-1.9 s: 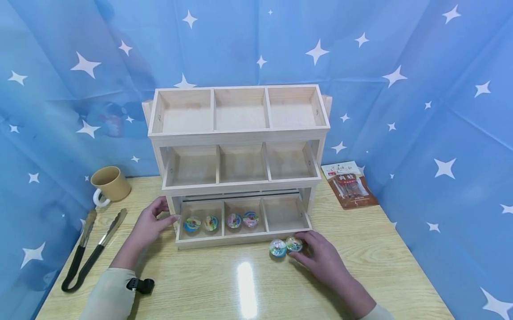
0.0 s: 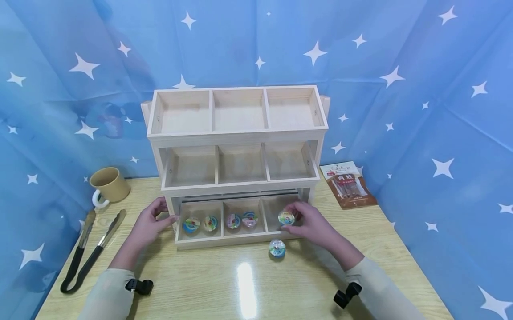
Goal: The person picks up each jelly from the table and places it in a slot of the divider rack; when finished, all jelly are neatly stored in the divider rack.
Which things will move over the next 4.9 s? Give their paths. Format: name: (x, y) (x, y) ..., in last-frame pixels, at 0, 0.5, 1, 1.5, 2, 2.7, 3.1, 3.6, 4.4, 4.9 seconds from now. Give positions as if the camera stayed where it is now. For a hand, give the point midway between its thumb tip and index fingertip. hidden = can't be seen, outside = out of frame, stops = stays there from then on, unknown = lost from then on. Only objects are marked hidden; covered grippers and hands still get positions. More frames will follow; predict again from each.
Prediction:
yellow and blue jelly cup: (286, 218) (275, 213) (273, 218) stops
blue and pink jelly cup: (277, 249) (277, 249) (277, 249) (277, 249) (277, 249) (277, 249) (277, 249) (277, 249) (277, 251) (284, 239)
right hand: (291, 222) (278, 216) (278, 221) (277, 220) (280, 218) (287, 246) (283, 250) (280, 250) (280, 254) (288, 243)

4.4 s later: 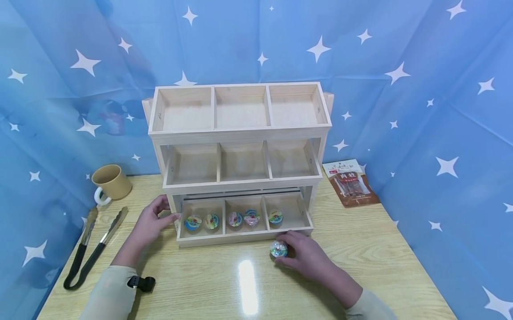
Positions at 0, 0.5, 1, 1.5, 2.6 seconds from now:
blue and pink jelly cup: (279, 249) (286, 237) (294, 212) (291, 213) (291, 215)
right hand: (282, 252) (290, 242) (298, 216) stops

